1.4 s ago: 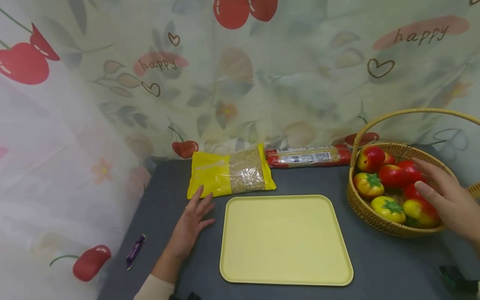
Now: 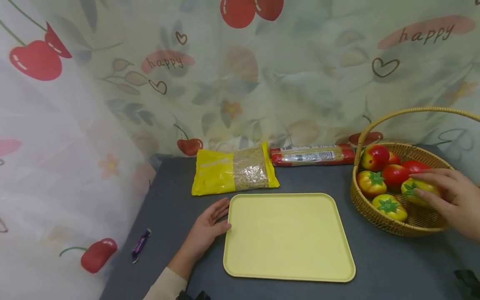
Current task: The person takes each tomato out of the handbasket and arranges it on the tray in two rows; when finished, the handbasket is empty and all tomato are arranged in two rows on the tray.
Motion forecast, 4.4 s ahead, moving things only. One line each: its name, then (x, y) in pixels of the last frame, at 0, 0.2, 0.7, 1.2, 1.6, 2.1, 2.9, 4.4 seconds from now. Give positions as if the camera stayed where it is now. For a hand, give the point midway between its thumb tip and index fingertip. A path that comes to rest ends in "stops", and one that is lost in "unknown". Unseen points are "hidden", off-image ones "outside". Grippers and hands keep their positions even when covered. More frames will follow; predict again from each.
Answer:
yellow-red tomato: (419, 191) (415, 190) (356, 194) (301, 208) (273, 212) (253, 206) (243, 200) (239, 200)
right hand: (405, 182) (396, 185) (343, 192) (291, 204) (268, 208) (250, 201) (242, 194) (353, 163)

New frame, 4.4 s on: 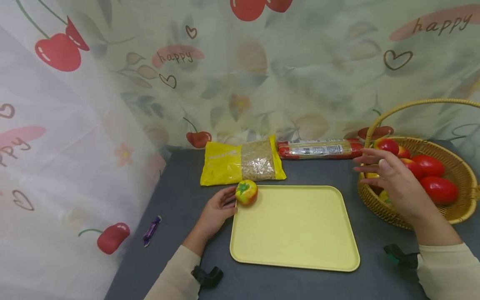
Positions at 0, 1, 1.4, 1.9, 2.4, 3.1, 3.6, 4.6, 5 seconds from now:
yellow-red tomato: (385, 198) (385, 198) (399, 200) (396, 194) (382, 181) (328, 185) (297, 191) (268, 192) (270, 192)
right hand: (361, 157) (391, 175) (385, 185) (386, 185) (373, 176) (324, 183) (291, 189) (264, 189) (265, 188)

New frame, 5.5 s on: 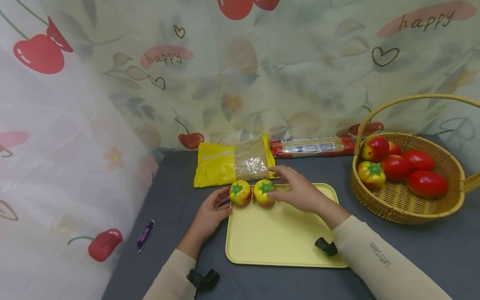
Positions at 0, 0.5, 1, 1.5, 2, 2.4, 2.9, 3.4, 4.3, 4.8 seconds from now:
yellow-red tomato: (371, 174) (371, 174) (371, 174) (371, 174) (371, 174) (371, 174) (372, 179) (372, 175) (378, 167) (361, 168)
right hand: (267, 180) (293, 172) (349, 154) (399, 146) (399, 147) (388, 150) (371, 160) (366, 163) (372, 162) (355, 165)

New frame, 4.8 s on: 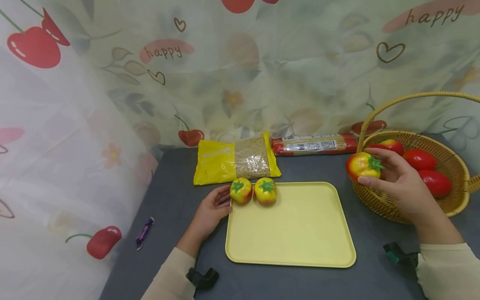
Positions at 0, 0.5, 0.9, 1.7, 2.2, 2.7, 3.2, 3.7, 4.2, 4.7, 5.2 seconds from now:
yellow-red tomato: (364, 167) (328, 176) (311, 178) (297, 186) (290, 188) stops
right hand: (358, 164) (326, 174) (308, 174) (292, 183) (285, 185) (282, 185) (282, 184) (287, 179) (309, 165) (350, 151) (384, 144)

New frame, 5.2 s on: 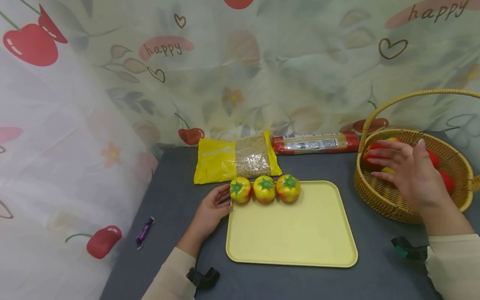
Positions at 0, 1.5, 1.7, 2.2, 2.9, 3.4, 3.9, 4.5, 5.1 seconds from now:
yellow-red tomato: (375, 156) (375, 156) (375, 156) (377, 157) (376, 160) (377, 159) (370, 159) (353, 169) (326, 179)
right hand: (387, 143) (390, 129) (380, 132) (368, 145) (364, 156) (368, 152) (365, 155) (344, 164) (320, 175)

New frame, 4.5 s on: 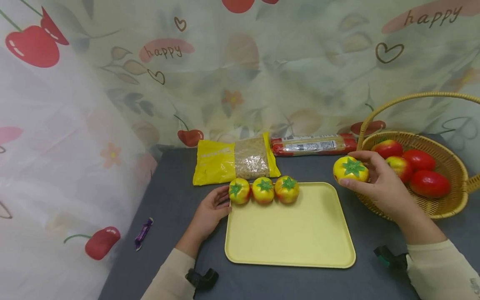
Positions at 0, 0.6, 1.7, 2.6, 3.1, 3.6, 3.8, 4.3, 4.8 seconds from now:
yellow-red tomato: (350, 171) (324, 181) (316, 189) (312, 188) stops
right hand: (342, 165) (318, 176) (313, 187) (313, 185) (313, 186) (314, 185) (315, 183) (328, 171) (363, 154)

